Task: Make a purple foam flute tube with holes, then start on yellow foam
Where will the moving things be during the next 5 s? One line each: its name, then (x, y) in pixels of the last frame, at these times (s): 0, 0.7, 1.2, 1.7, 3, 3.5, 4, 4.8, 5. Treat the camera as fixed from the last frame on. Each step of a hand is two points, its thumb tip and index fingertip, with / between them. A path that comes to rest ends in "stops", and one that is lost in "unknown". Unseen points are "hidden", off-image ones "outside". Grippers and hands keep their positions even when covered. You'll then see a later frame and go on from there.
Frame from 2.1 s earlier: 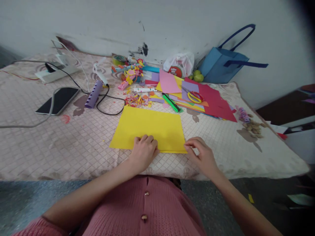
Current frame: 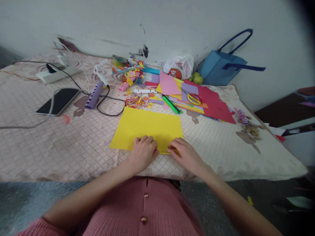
left hand: (157, 149)/(155, 150) (155, 149)/(153, 150) (153, 149)/(151, 150) (153, 148)/(152, 151) (152, 148)/(151, 151) (153, 150)/(151, 150) (146, 152)/(145, 151) (145, 148)/(143, 150) (144, 147)/(143, 150)
right hand: (170, 149)/(170, 151) (164, 152)/(166, 154) (164, 151)/(166, 155) (161, 150)/(164, 153) (192, 148)/(192, 150) (157, 151)/(156, 151) (156, 152)/(155, 152) (150, 149)/(152, 152) (151, 149)/(152, 152)

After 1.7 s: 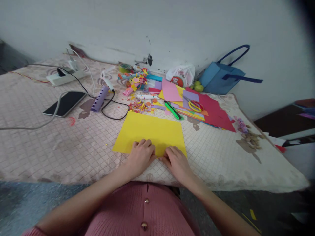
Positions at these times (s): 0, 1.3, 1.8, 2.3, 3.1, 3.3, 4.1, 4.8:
left hand: (154, 153)/(153, 156) (154, 153)/(152, 155) (154, 155)/(152, 155) (147, 157)/(146, 155) (146, 152)/(144, 154) (145, 151)/(144, 154) (136, 150)/(135, 151) (134, 153)/(133, 153)
right hand: (162, 155)/(165, 159) (193, 155)/(192, 156) (158, 156)/(157, 156) (156, 157)/(156, 157) (151, 154)/(153, 157) (152, 154)/(153, 157) (152, 154)/(153, 157) (155, 155)/(155, 156)

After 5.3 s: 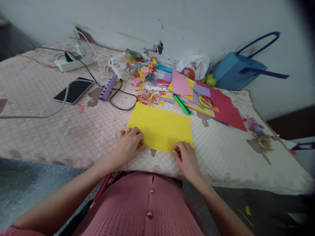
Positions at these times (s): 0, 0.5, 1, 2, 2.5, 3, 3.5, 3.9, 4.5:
left hand: (147, 145)/(142, 144) (149, 145)/(142, 144) (137, 147)/(138, 143) (133, 142)/(134, 142) (131, 140)/(130, 140) (129, 140)/(125, 141) (123, 138)/(122, 136) (127, 152)/(132, 150) (128, 160)/(133, 155)
right hand: (174, 150)/(174, 151) (195, 155)/(196, 156) (149, 151)/(147, 147) (140, 144)/(140, 146) (140, 143)/(140, 145) (140, 142)/(140, 145) (138, 142)/(140, 146) (139, 143)/(140, 145) (138, 143)/(140, 141)

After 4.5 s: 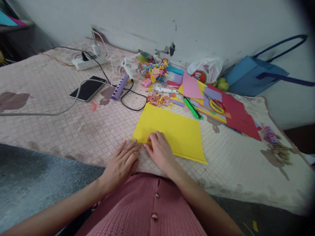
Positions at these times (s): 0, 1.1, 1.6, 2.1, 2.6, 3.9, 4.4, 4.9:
left hand: (136, 161)/(141, 157) (137, 162)/(143, 155) (136, 161)/(142, 155) (136, 162)/(142, 154) (136, 162)/(143, 153) (134, 164)/(139, 152) (133, 141)/(134, 140) (127, 136)/(128, 135)
right hand: (146, 144)/(148, 143) (163, 155)/(158, 148) (163, 163)/(159, 151) (175, 170)/(171, 156) (165, 173)/(163, 156) (169, 170)/(163, 157) stops

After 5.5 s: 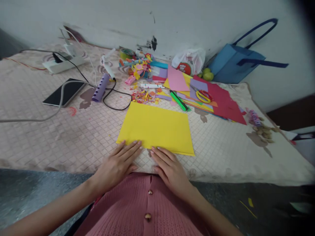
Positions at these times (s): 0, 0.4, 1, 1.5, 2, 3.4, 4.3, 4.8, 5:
yellow foam sheet: (157, 127) (157, 126) (157, 128) (158, 130) (153, 115) (149, 117) stops
left hand: (136, 165)/(144, 149) (122, 166)/(126, 146) (113, 139)/(115, 129) (128, 136)/(126, 124) (116, 126)/(120, 122) (119, 135)/(119, 128) (118, 132)/(119, 128) (120, 135)/(120, 132) (117, 132)/(118, 130)
right hand: (156, 167)/(149, 152) (175, 170)/(168, 156) (194, 135)/(193, 130) (188, 121)/(186, 120) (194, 93)/(196, 90) (176, 102)/(181, 102) (199, 92)/(201, 88) (187, 94)/(188, 96) (176, 103)/(181, 102)

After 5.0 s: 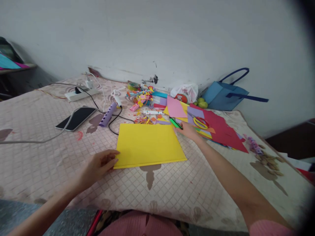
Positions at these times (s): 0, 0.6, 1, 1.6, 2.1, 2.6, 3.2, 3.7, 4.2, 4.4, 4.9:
green utility knife: (177, 125) (151, 167) (156, 173) (211, 166) (203, 162) (209, 163) (209, 160) (209, 161) (208, 162) stops
left hand: (118, 159)/(120, 155) (162, 150)/(162, 151) (165, 161)/(165, 158) (140, 154)/(141, 151) (141, 152)/(144, 149) (177, 163)/(186, 162) stops
right hand: (176, 128)/(180, 127) (161, 161)/(159, 149) (161, 164)/(159, 168) (206, 162)/(205, 165) (198, 159)/(198, 156) (210, 172)/(203, 162) (211, 171)/(201, 162) (212, 171)/(202, 162) (211, 173)/(202, 162) stops

